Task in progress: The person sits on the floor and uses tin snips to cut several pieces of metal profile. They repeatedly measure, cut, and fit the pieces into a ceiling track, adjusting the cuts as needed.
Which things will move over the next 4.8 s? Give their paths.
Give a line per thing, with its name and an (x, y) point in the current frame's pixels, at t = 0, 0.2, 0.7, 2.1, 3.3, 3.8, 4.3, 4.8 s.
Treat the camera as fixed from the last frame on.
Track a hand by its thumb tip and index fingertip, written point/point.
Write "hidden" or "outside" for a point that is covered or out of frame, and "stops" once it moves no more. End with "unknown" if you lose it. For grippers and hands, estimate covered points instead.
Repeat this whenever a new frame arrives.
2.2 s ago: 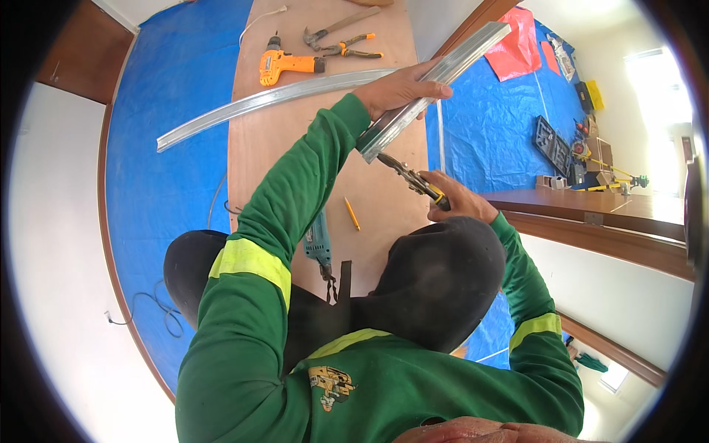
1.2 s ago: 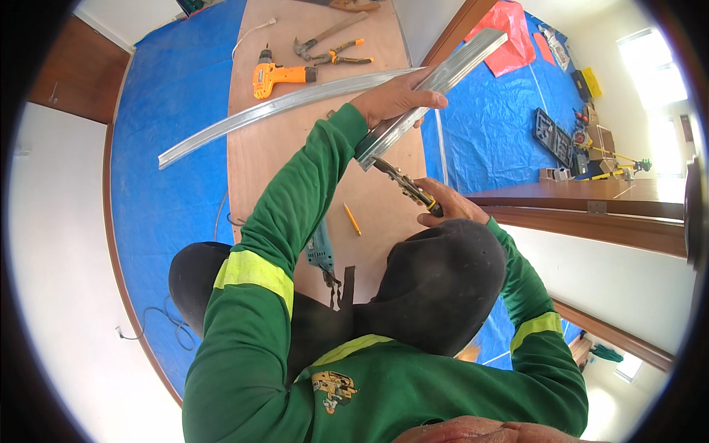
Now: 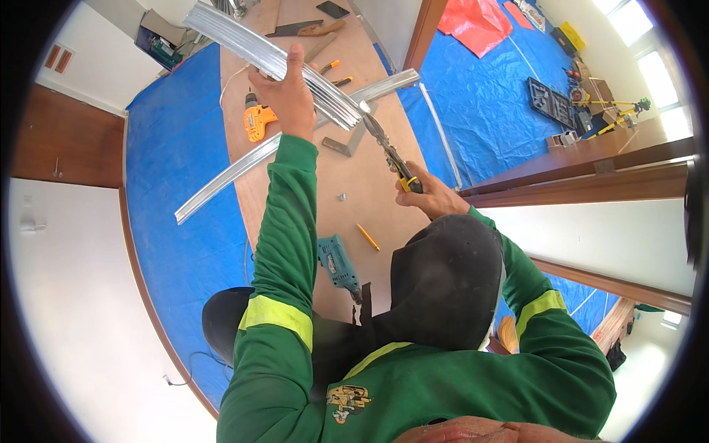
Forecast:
short silver metal profile: (277, 60) (281, 60) (285, 60) (291, 60) (296, 59) (327, 59) (340, 45) (288, 108)
tin snips with yellow and black handles: (395, 158) (395, 156) (397, 155) (396, 157) (396, 165) (403, 103) (397, 105) (385, 133)
left hand: (301, 46)/(265, 53) (305, 46)/(266, 53) (311, 46)/(270, 54) (317, 48)/(278, 54) (319, 49)/(285, 53) (352, 50)/(321, 44) (369, 28)/(338, 20) (310, 95)/(291, 64)
right hand: (401, 201)/(396, 175) (398, 199)/(394, 172) (397, 194)/(395, 168) (398, 196)/(398, 173) (399, 194)/(409, 187) (385, 132)/(392, 119) (384, 137)/(391, 135) (383, 161)/(389, 153)

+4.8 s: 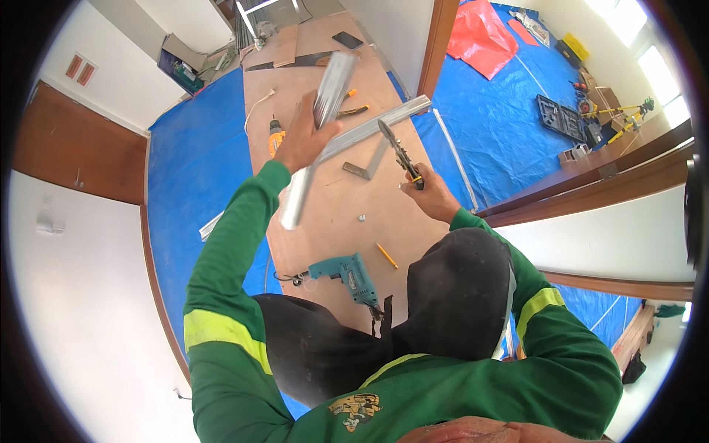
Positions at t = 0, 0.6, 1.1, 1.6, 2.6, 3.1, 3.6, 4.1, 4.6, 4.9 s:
short silver metal profile: (316, 135) (323, 149) (346, 153) (349, 154) (347, 156) (350, 155) (357, 155) (288, 167) (329, 87) (288, 115)
tin snips with yellow and black handles: (404, 158) (411, 171) (399, 176) (396, 180) (396, 184) (397, 183) (401, 176) (426, 154) (417, 124) (390, 156)
left hand: (336, 123)/(317, 94) (341, 157)/(328, 129) (364, 153)/(352, 145) (370, 153)/(352, 153) (370, 154)/(348, 158) (372, 154)/(348, 158) (378, 168)/(356, 157) (327, 168)/(341, 151) (299, 111)/(296, 93) (291, 101)/(313, 101)
right hand: (403, 185)/(408, 178) (406, 203)/(407, 184) (397, 208)/(400, 177) (396, 210)/(400, 176) (394, 213)/(402, 184) (400, 211)/(405, 190) (404, 210)/(410, 199) (407, 173)/(409, 174) (401, 142)/(386, 129) (381, 180)/(378, 176)

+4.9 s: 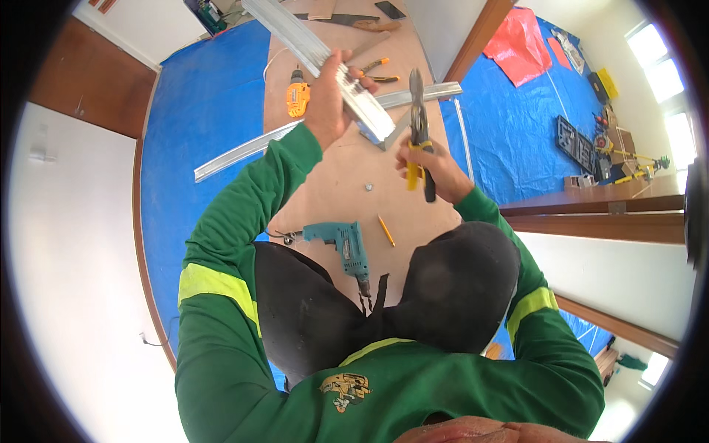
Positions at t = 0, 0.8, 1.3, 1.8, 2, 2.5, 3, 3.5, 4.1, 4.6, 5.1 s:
short silver metal profile: (323, 62) (317, 67) (334, 71) (341, 77) (344, 76) (326, 74) (348, 82) (340, 79) (382, 99) (394, 107) (393, 104)
tin snips with yellow and black handles: (419, 131) (392, 179) (393, 180) (392, 179) (392, 178) (423, 143) (398, 130) (419, 118) (404, 196) stops
left hand: (332, 48)/(352, 55) (281, 47)/(331, 47) (299, 45)/(346, 49) (305, 44)/(350, 50) (311, 40)/(353, 46) (327, 44)/(333, 59) (365, 80)/(366, 93) (337, 62)/(353, 77) (389, 106)/(393, 102) (407, 116)/(410, 99) (409, 114)/(409, 95)
right hand: (405, 152)/(400, 148) (395, 209)/(388, 187) (398, 212)/(393, 189) (398, 213)/(397, 196) (398, 210)/(402, 200) (401, 170)/(412, 161) (383, 156)/(391, 142) (411, 142)/(426, 130) (410, 221)/(406, 191) stops

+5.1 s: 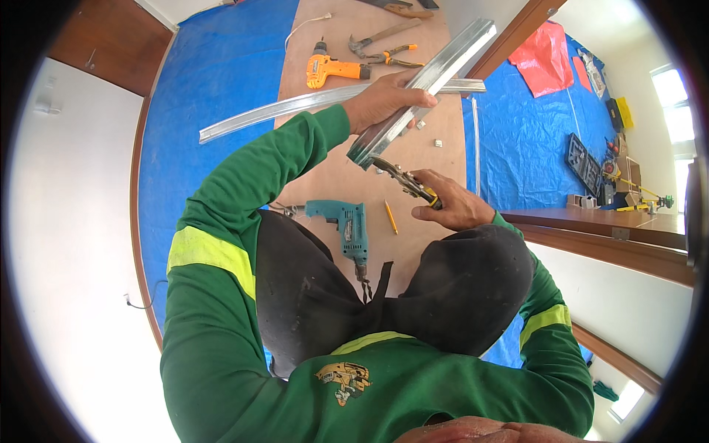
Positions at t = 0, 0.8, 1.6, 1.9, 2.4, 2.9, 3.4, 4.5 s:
short silver metal profile: (421, 89) (426, 93) (421, 60) (331, 12) (319, 8) (325, 8) (341, 9) (349, 39)
tin snips with yellow and black handles: (413, 184) (412, 187) (408, 179) (417, 161) (414, 152) (414, 151) (416, 151) (426, 152)
left hand: (437, 100)/(437, 82) (443, 109)/(446, 86) (424, 89)/(415, 35) (369, 14)/(340, 12) (347, 3)/(320, 9) (352, 5)/(325, 9) (368, 12)/(342, 16) (353, 14)/(340, 17)
right hand: (416, 213)/(413, 179) (412, 217)/(412, 186) (416, 209)/(423, 193) (411, 190)/(410, 171) (405, 177)/(406, 157) (404, 172)/(411, 160) (404, 171)/(410, 159) (414, 176)/(423, 175)

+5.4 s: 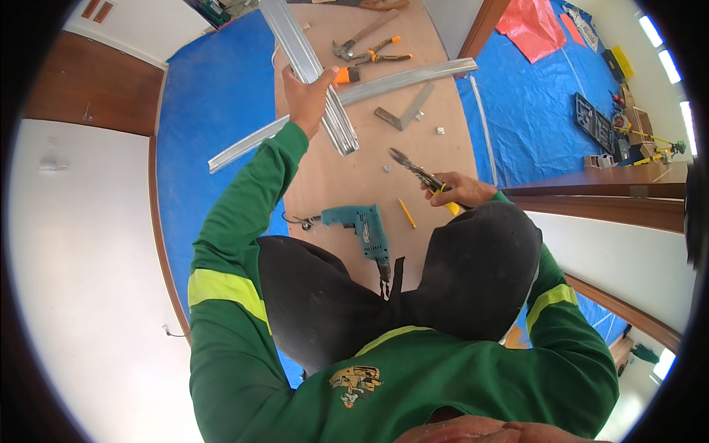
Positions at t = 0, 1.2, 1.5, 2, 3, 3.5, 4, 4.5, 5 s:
short silver metal profile: (310, 72) (342, 81) (330, 85) (334, 88) (342, 96) (369, 121) (367, 156) (308, 173) (320, 142)
tin snips with yellow and black handles: (429, 181) (408, 176) (405, 171) (404, 168) (442, 173) (447, 182) stops
pliers with orange and black handles: (377, 53) (377, 53) (377, 53) (377, 53) (377, 53) (377, 53) (377, 53) (379, 57) (442, 46)
left hand: (338, 70)/(311, 65) (365, 79)/(342, 66) (352, 79)/(337, 77) (356, 81)/(351, 84) (345, 125)/(344, 97) (356, 142)/(360, 114) (356, 176)/(358, 155) (320, 185)/(315, 158) (318, 158)/(307, 145)
right hand: (434, 202)/(428, 192) (422, 202)/(421, 184) (429, 186)/(421, 168) (432, 179)/(418, 157) (439, 202)/(450, 166) (455, 115)/(440, 124) (429, 124)/(431, 134) (389, 66)/(384, 50) (429, 52)/(424, 45)

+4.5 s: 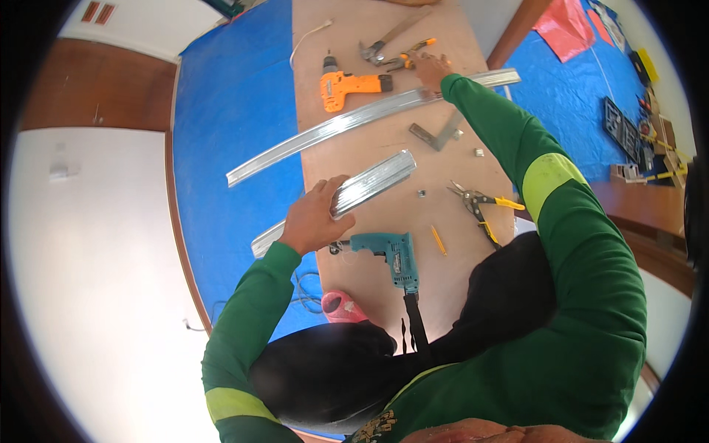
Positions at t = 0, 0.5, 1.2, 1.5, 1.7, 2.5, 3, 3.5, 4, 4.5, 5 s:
short silver metal profile: (336, 202) (348, 167) (360, 149) (352, 149) (353, 145) (353, 150) (359, 152) (362, 154) (369, 154) (375, 154) (344, 178)
pliers with orange and black handles: (409, 59) (485, 57) (474, 205) (470, 201) (468, 197) (482, 195) (477, 201) (485, 197) (495, 201) (498, 197) hidden
left hand: (350, 216)/(343, 185) (346, 185)/(334, 171) (377, 148)/(398, 130) (375, 146)/(404, 128) (378, 146)/(406, 129) (370, 151)/(400, 134) (378, 156)/(406, 139) (384, 160)/(410, 148) (400, 168)/(430, 157) (407, 172)/(437, 161) (370, 187)/(370, 158)
right hand: (420, 70)/(414, 51) (470, 64)/(464, 53) (468, 224)/(464, 208) (464, 222)/(465, 204) (461, 217)/(466, 201) (476, 215)/(480, 189) (471, 219)/(478, 199) (479, 214)/(484, 190) (488, 215)/(497, 200) (495, 212)/(501, 199) (485, 264)/(491, 252)

